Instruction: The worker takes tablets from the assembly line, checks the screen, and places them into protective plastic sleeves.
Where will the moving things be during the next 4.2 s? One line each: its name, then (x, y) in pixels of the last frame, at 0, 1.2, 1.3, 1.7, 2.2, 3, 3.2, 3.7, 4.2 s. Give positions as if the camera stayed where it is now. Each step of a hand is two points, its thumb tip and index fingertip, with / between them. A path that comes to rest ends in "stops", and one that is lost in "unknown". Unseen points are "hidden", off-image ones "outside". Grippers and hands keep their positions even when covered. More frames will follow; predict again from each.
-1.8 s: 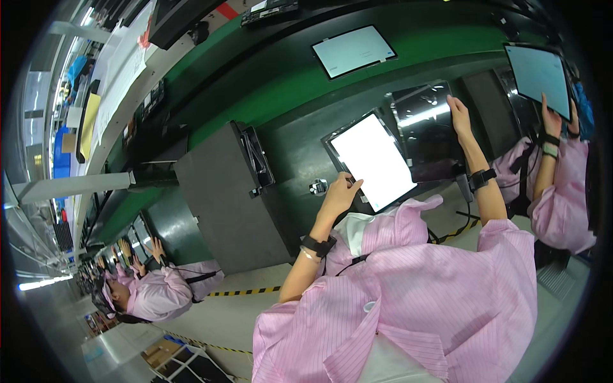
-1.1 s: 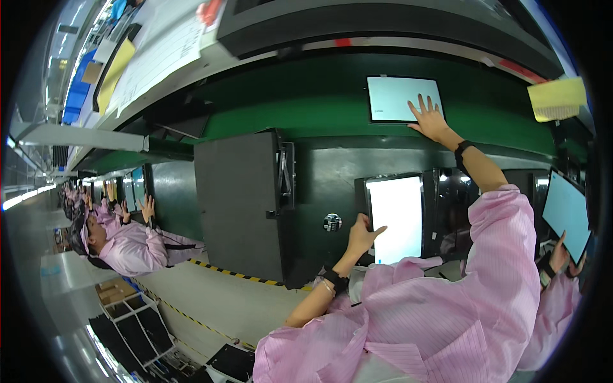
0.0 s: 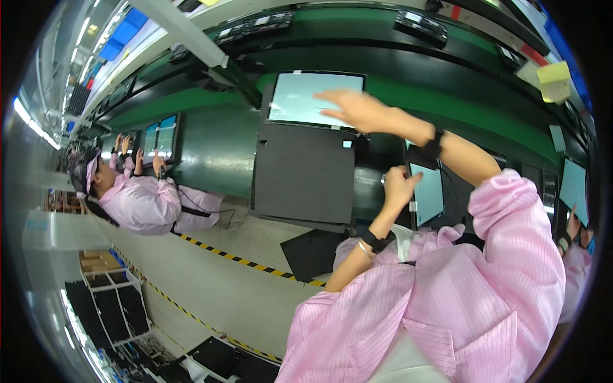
gray tablet with lit screen in clear film: (427, 194) (492, 197) (494, 198) (489, 173) (502, 161) (496, 172) (479, 158) (452, 132) (442, 163)
gray tablet with lit screen in clear film: (316, 99) (300, 102) stops
left hand: (421, 174)/(408, 183) (426, 145)/(428, 170) (419, 141)/(421, 169) (467, 75)/(463, 106) (516, 241)/(510, 239) (537, 100)/(525, 122) (523, 109)/(501, 123) (296, 56)/(353, 74) (347, 26)/(388, 68)
right hand: (331, 112)/(323, 95) (469, 111)/(472, 157) (471, 109)/(473, 160) (501, 107)/(504, 153) (519, 73)/(516, 101) (494, 93)/(469, 88) (501, 88)/(487, 111) (499, 187)/(514, 163) (504, 136)/(496, 142)

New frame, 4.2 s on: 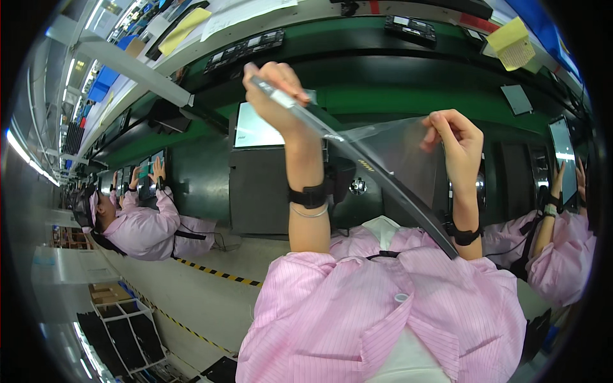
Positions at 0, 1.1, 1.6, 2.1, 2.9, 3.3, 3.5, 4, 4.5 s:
gray tablet with lit screen in clear film: (354, 163) (310, 169) (343, 130) (346, 109) (356, 153) (353, 177) (392, 181) (417, 179) (322, 77)
left hand: (243, 68)/(285, 90) (242, 81)/(259, 87) (276, 90)/(283, 96) (331, 106)/(327, 111) (263, 140)/(313, 139) (317, 195)/(337, 184) (367, 206)/(369, 198) (356, 189)/(360, 182) (354, 191)/(362, 189)
right hand: (434, 118)/(427, 127) (408, 22)/(410, 27) (442, 152)/(421, 138) (444, 112)/(430, 108) (466, 81)/(445, 87) (456, 98)/(433, 103) (448, 132)/(436, 136) (446, 159)/(453, 146) (441, 227)/(454, 201)

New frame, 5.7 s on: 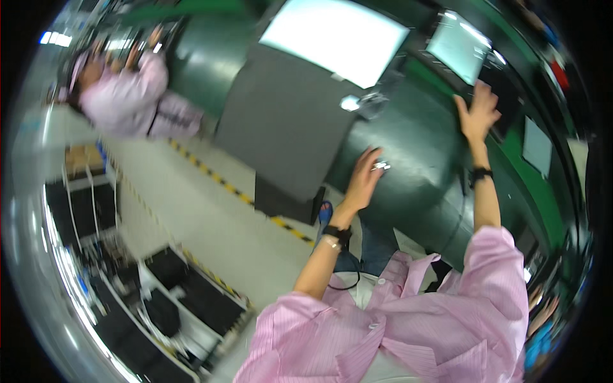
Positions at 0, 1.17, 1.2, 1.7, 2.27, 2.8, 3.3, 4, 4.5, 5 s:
tablet with dark screen in clear film: (498, 94) hidden hidden (451, 50) stops
gray tablet with lit screen in clear film: (333, 38) (333, 38) (333, 38) (333, 38) (333, 38) (333, 38) (333, 38) (338, 35) (331, 54) (515, 187)
tablet with lit screen: (537, 146) (537, 146) (537, 146) (537, 146) (537, 146) (501, 118) (483, 161) (447, 178) stops
black foam sheet: (285, 199) (260, 217) (252, 218) (355, 282) (464, 218) (459, 194) stops
left hand: (378, 170)/(379, 154) (266, 267)/(258, 264) (263, 264)/(251, 261) (308, 258)/(311, 230) (430, 202)/(436, 172) (423, 211)/(446, 180) (313, 89)/(315, 85) (312, 76)/(323, 75) (253, 92)/(218, 36) (404, 174)/(406, 149)
right hand: (459, 98)/(479, 86) (291, 206)/(291, 196) (285, 214)/(284, 205) (469, 271)/(478, 261) (504, 185)/(521, 173) (504, 141)/(507, 117) (505, 193)/(498, 182) (408, 42)/(410, 53) (471, 99)/(491, 89) (530, 163)/(518, 132)

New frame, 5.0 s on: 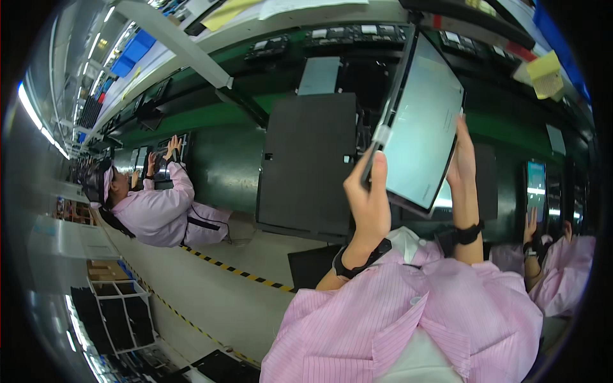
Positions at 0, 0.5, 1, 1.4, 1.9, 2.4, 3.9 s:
gray tablet with lit screen in clear film: (420, 123) (444, 122) (443, 132) (445, 137) (445, 144) (467, 137) (506, 183)
left hand: (380, 157)/(379, 150) (395, 174)/(410, 153) (423, 201)/(400, 140) (420, 213)/(398, 153) (423, 225)/(404, 163) (384, 260)/(394, 220) (408, 116)/(415, 144)
right hand: (462, 114)/(446, 104) (463, 112)/(454, 108) (460, 114)/(450, 113) (464, 113)/(461, 114) (465, 119)/(462, 114) (501, 127)/(493, 111) (500, 100)/(503, 148)

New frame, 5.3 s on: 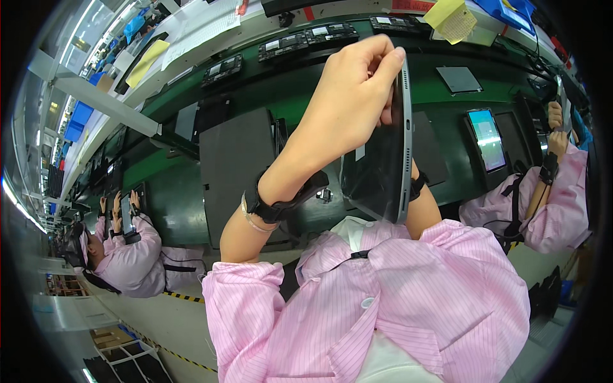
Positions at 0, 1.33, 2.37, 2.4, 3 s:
gray tablet with lit screen in clear film: (385, 144) (299, 127) (330, 166) (325, 164) (303, 159)
left hand: (402, 55)/(392, 81) (187, 102)/(217, 106) (243, 64)/(267, 72) (234, 71)/(258, 74) (212, 104)/(231, 105)
right hand: (381, 62)/(369, 90) (396, 171)/(402, 156) (365, 56)/(367, 66) (350, 47)/(355, 56) (364, 236)/(349, 179)

